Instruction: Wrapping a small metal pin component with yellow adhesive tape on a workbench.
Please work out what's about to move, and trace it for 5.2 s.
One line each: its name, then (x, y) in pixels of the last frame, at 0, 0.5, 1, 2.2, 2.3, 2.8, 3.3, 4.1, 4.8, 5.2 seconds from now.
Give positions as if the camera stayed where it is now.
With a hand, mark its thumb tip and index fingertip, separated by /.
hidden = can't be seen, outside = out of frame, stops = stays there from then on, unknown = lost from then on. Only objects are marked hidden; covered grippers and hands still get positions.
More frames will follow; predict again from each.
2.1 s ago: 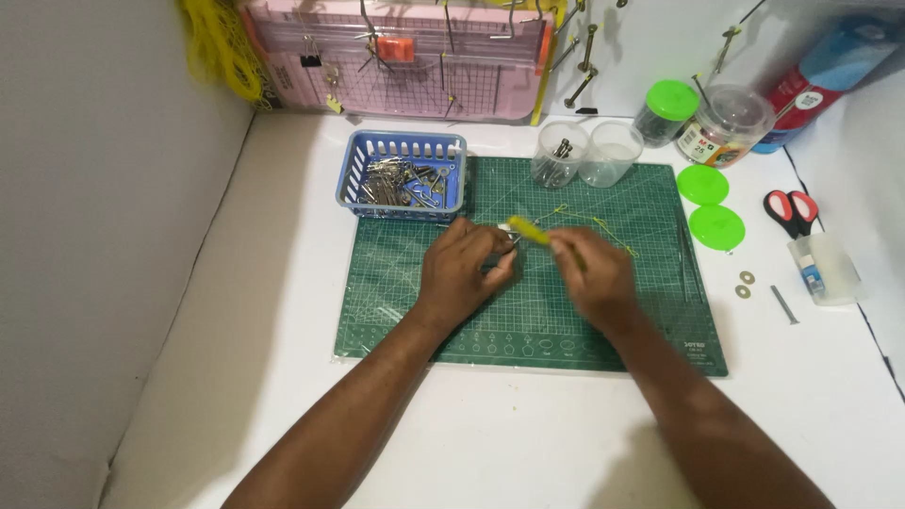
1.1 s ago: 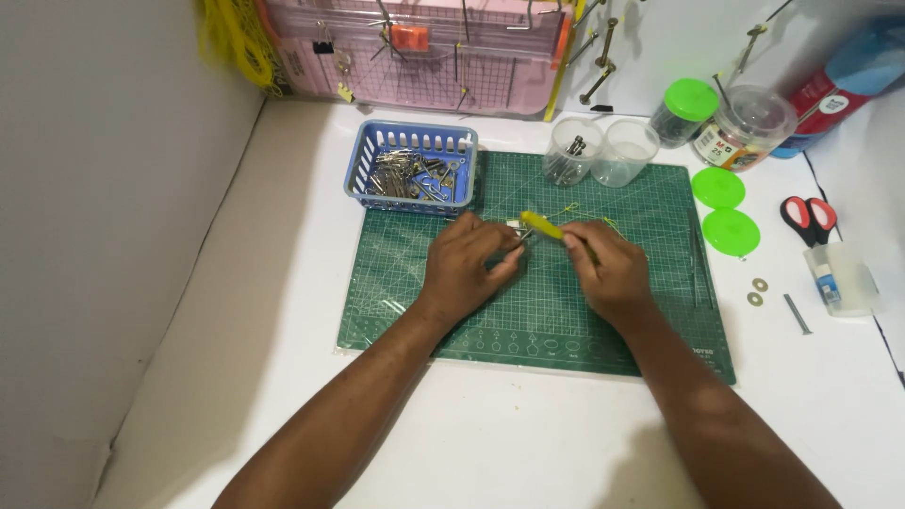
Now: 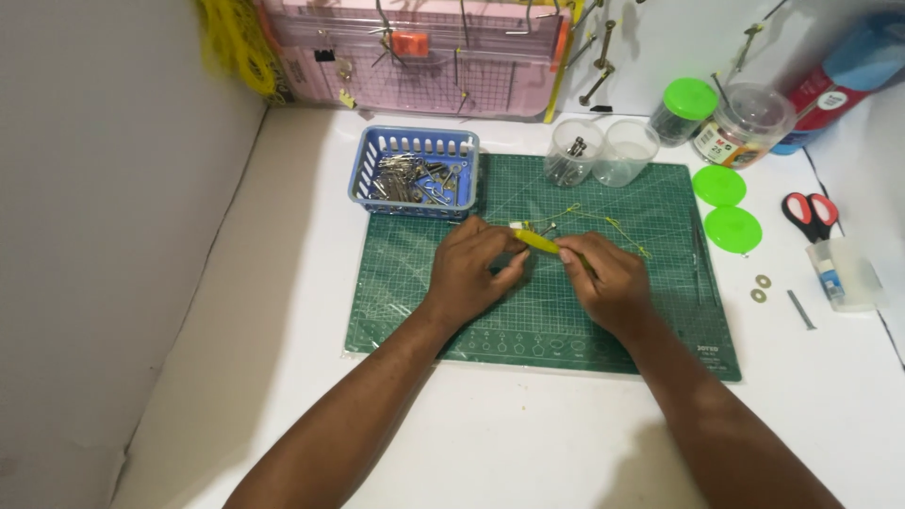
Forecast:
yellow-green brush: (553, 249) (560, 237) (585, 226) (561, 233) (583, 218) (553, 247) (581, 222) (550, 249) stops
metal nail: (526, 246) (527, 239) (527, 222) (523, 233) (530, 228) (525, 246) (531, 232) (511, 240) stops
left hand: (525, 260)/(518, 247) (522, 255)/(517, 241) (514, 237)/(510, 231) (521, 248)/(512, 240) (521, 250)/(512, 240) (526, 256)/(520, 245) (520, 251)/(514, 242) (517, 241)/(511, 241) (519, 251)/(507, 243) (517, 249)/(505, 241)
right hand: (562, 250)/(560, 241) (574, 243)/(570, 233) (596, 233)/(591, 225) (573, 238)/(569, 231) (595, 224)/(590, 218) (563, 250)/(559, 239) (592, 227)/(590, 219) (567, 245)/(564, 237) stops

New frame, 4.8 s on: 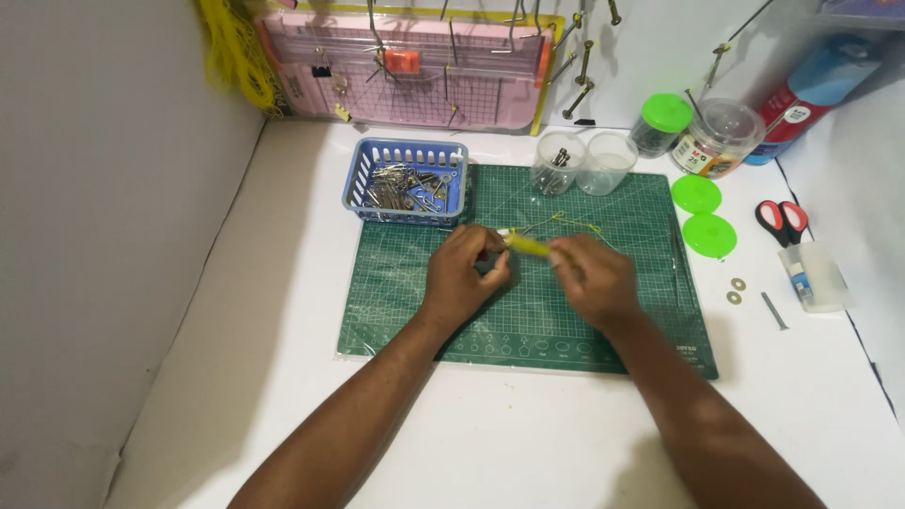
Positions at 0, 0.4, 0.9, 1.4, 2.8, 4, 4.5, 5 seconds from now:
yellow-green brush: (544, 250) (539, 250) (545, 244) (558, 235) (554, 236) (566, 228) (542, 251) (548, 237)
right hand: (553, 253)/(552, 243) (548, 253)/(548, 243) (553, 248)/(555, 238) (566, 239)/(568, 228) (564, 239)/(565, 232) (575, 232)/(576, 225) (548, 256)/(552, 246) (559, 242)/(559, 234)

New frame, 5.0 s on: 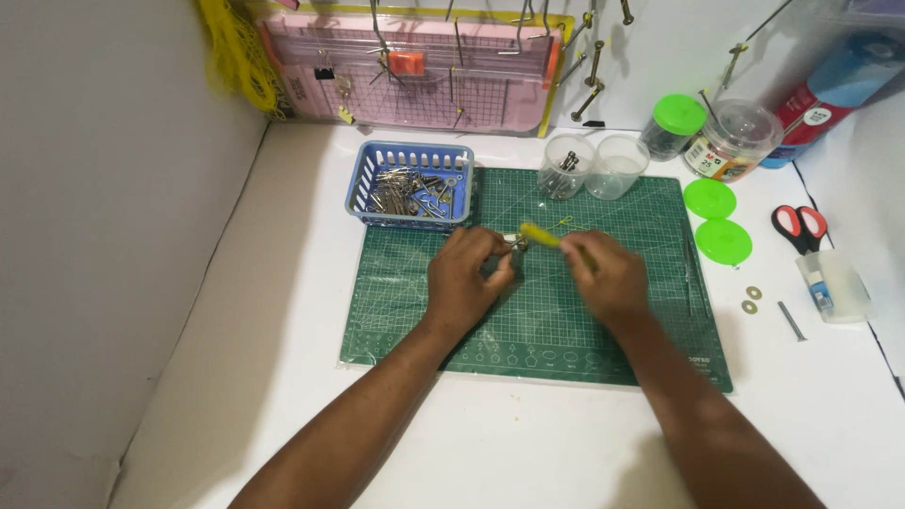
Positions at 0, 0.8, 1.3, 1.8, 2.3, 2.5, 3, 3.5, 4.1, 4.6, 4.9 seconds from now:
yellow-green brush: (554, 242) (570, 235) (547, 251) (568, 234) (558, 244) (568, 234) (569, 247) (567, 236) (547, 252) (578, 233) (571, 233)
left hand: (509, 261)/(500, 253) (511, 262)/(503, 256) (515, 257)/(509, 245) (501, 242)/(506, 237) (501, 241)/(505, 237) (501, 242)/(505, 238) (512, 258)/(509, 249) (516, 263)/(512, 253) (516, 266)/(512, 253) (513, 252)/(510, 242) (509, 249)/(509, 241)
right hand: (566, 247)/(566, 239) (580, 240)/(581, 235) (557, 255)/(558, 249) (578, 238)/(579, 231) (570, 247)/(570, 245) (578, 237)/(579, 230) (580, 246)/(579, 245) (581, 238)/(578, 233) (558, 254)/(557, 249) (588, 234)/(587, 230) (578, 236)/(576, 234)

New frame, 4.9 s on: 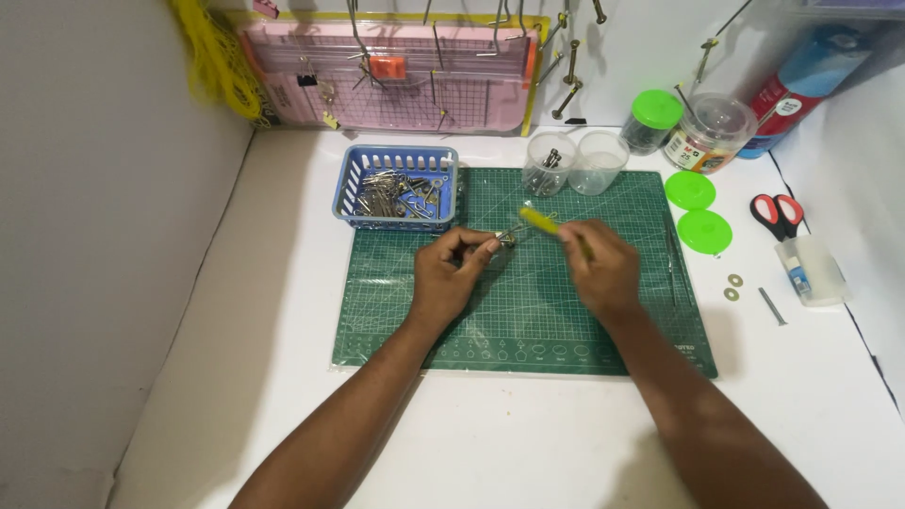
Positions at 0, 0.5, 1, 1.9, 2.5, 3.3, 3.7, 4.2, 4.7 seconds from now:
yellow-green brush: (554, 229) (543, 247) (538, 240) (556, 232) (539, 238) (553, 229) (549, 237) (534, 245) (560, 236)
left hand: (494, 246)/(494, 239) (498, 249)/(494, 243) (495, 247)/(492, 241) (497, 253)/(493, 245) (501, 263)/(496, 253) (499, 262)/(493, 254) (500, 256)/(497, 244) (490, 243)/(494, 237) (498, 249)/(497, 237)
right hand: (562, 232)/(560, 229) (552, 247)/(552, 243) (548, 242)/(547, 236) (568, 232)/(566, 228) (551, 239)/(549, 233) (564, 231)/(562, 226) (560, 236)/(558, 234) (544, 248)/(544, 243) (545, 248)/(556, 227)

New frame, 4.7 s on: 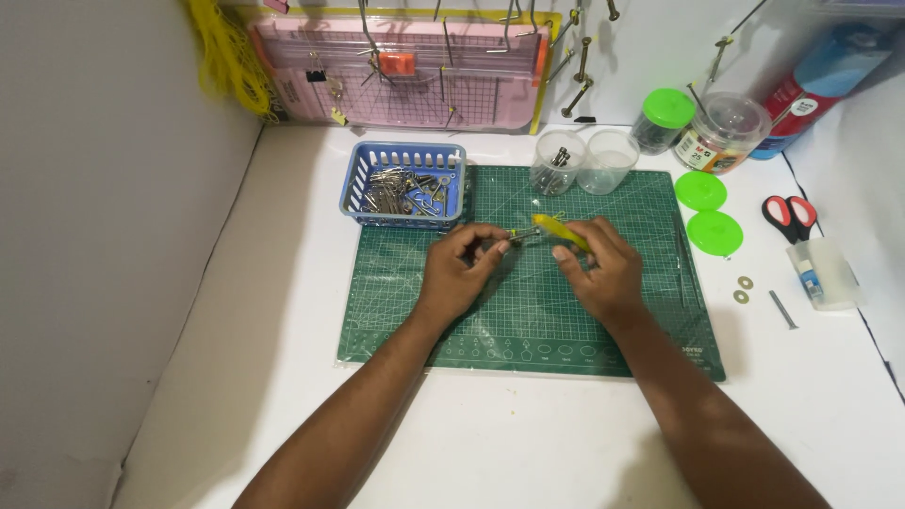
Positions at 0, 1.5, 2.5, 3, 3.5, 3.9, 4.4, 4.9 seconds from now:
yellow-green brush: (568, 236) (543, 245) (559, 270) (571, 257) (559, 259) (572, 234) (563, 232) (548, 244)
right hand: (553, 248)/(565, 227) (541, 255)/(547, 241) (547, 265)/(542, 243) (555, 254)/(551, 240) (550, 260)/(544, 245) (551, 248)/(568, 218) (572, 237)/(572, 228) (558, 249)/(559, 242)

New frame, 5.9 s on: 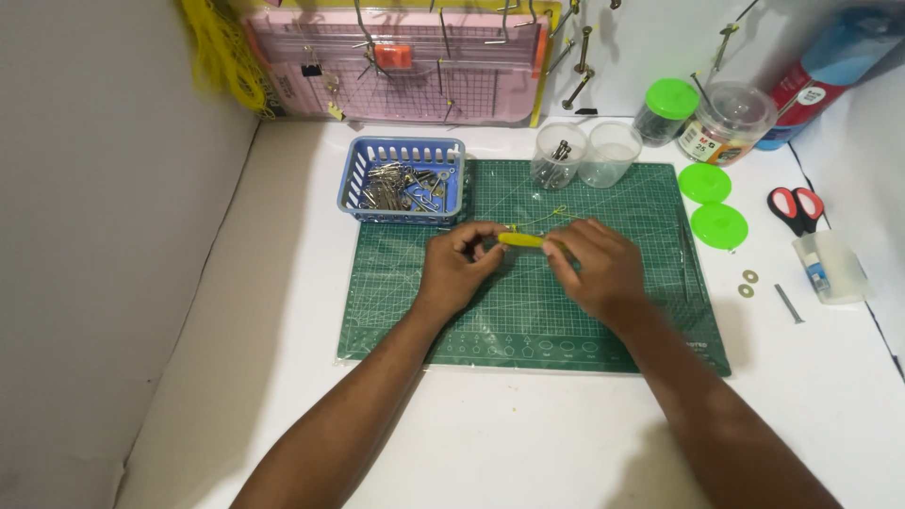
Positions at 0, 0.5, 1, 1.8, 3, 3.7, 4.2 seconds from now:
yellow-green brush: (539, 242) (561, 234) (576, 226) (555, 234) (549, 255) (565, 235) (565, 217)
right hand: (548, 245)/(551, 239) (568, 240)/(569, 231) (583, 228)/(587, 224) (563, 237)/(566, 232) (547, 262)/(538, 242) (550, 248)/(573, 215) (561, 237)/(574, 218)

